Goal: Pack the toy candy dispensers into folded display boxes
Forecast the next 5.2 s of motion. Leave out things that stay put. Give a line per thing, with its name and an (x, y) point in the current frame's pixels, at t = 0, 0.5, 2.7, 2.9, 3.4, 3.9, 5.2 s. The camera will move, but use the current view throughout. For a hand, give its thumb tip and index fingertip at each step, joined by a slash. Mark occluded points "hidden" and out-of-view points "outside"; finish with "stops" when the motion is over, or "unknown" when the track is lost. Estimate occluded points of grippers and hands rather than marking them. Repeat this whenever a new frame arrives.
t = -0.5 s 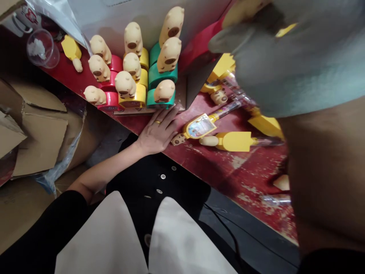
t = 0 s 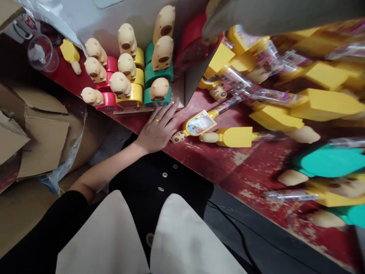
printed display box filled with dispensers: (140, 65) (140, 65) (140, 65) (140, 65) (140, 65) (140, 65) (136, 22)
red toy candy dispenser: hidden (188, 36) (180, 49) stops
red toy candy dispenser: hidden hidden hidden hidden (200, 101) (219, 157) hidden
left hand: (175, 130)/(180, 118) (176, 128)/(179, 121) (182, 117)/(193, 96) (286, 86)/(286, 67) (198, 126)/(196, 124) (222, 162)/(214, 160) (126, 87)/(69, 48)

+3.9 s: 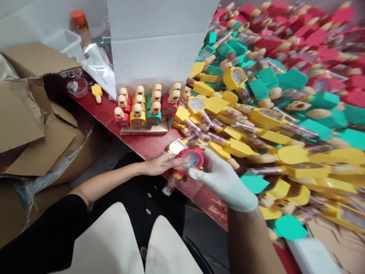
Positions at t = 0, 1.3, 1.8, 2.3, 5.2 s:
printed display box filled with dispensers: (148, 88) (146, 84) (152, 130) (151, 114) (143, 96)
left hand: (189, 160)/(187, 168) (137, 113)/(110, 87) unknown

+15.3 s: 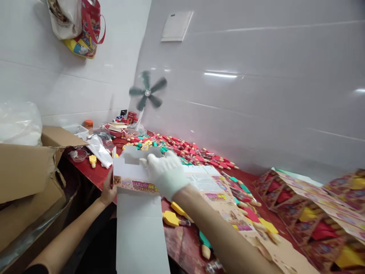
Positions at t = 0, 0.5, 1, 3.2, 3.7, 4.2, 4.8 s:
foldable printed display box: (141, 181) (146, 203) (137, 201) (156, 130) stops
foldable printed display box: (228, 209) (228, 209) (228, 209) hidden (181, 185) (173, 193) (192, 223)
left hand: (124, 183)/(123, 179) (120, 177)/(122, 182) (126, 194)/(127, 191) (185, 181)/(180, 173) (167, 187)/(162, 180) unknown

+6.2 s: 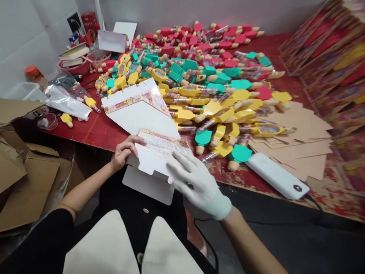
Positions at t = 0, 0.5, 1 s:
foldable printed display box: (157, 158) (160, 151) (157, 158)
left hand: (136, 152)/(138, 158) (149, 161)/(139, 146) (162, 169)/(157, 162)
right hand: (170, 180)/(170, 157) (171, 160)/(173, 150) (175, 163)/(184, 153)

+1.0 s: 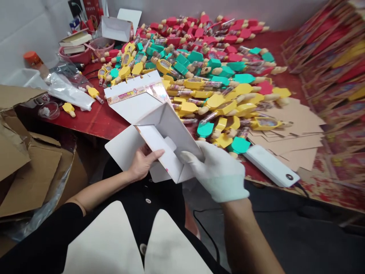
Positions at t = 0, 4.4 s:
foldable printed display box: (163, 145) (97, 24)
foldable printed display box: (137, 97) (150, 139)
left hand: (170, 153)/(163, 148) (142, 120)/(141, 118)
right hand: (180, 149)/(189, 141) (199, 137)/(180, 112)

